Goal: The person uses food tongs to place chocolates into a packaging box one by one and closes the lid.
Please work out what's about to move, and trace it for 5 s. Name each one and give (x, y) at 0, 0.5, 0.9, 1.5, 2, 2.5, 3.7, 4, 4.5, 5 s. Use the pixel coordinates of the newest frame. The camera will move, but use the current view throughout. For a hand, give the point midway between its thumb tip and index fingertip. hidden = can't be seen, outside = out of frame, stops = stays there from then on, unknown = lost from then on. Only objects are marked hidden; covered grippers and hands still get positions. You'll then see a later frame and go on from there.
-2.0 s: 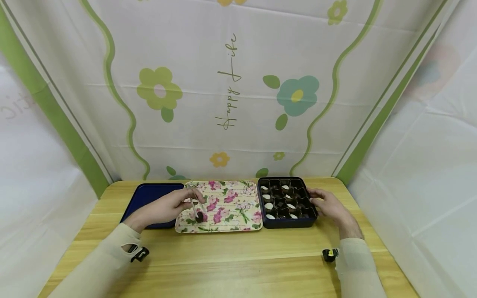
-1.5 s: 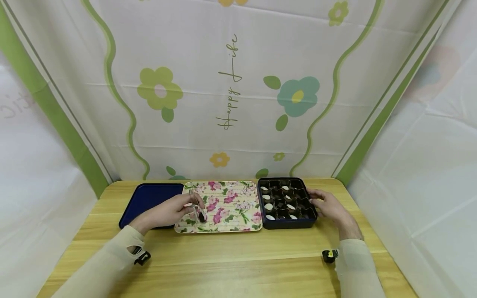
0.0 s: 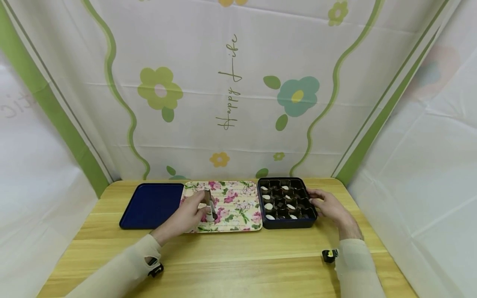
small metal food tongs: (210, 205) (224, 197) (253, 181) (283, 171) (297, 171) (291, 168) (222, 185) (221, 201) (215, 207) (212, 205)
dark chocolate piece: (215, 216) (229, 210) (258, 194) (287, 189) (298, 186) hidden hidden hidden hidden hidden
left hand: (211, 207) (225, 198) (254, 184) (286, 171) (300, 171) (296, 166) (227, 190) (216, 201) (210, 206) (192, 206)

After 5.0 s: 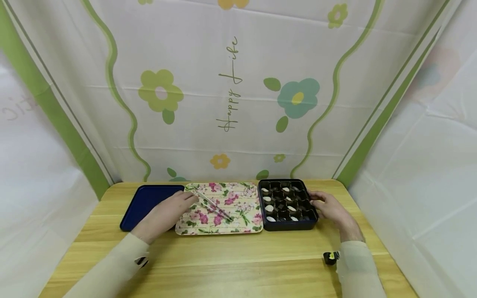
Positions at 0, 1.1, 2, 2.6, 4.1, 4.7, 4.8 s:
dark blue square box lid: (153, 207) (152, 204) (207, 182) (267, 194) (288, 196) stops
left hand: (192, 208) (157, 225) (194, 203) (244, 214) (264, 187) (264, 190) (265, 195)
right hand: (311, 197) (311, 198) (298, 186) (271, 184) (309, 192) stops

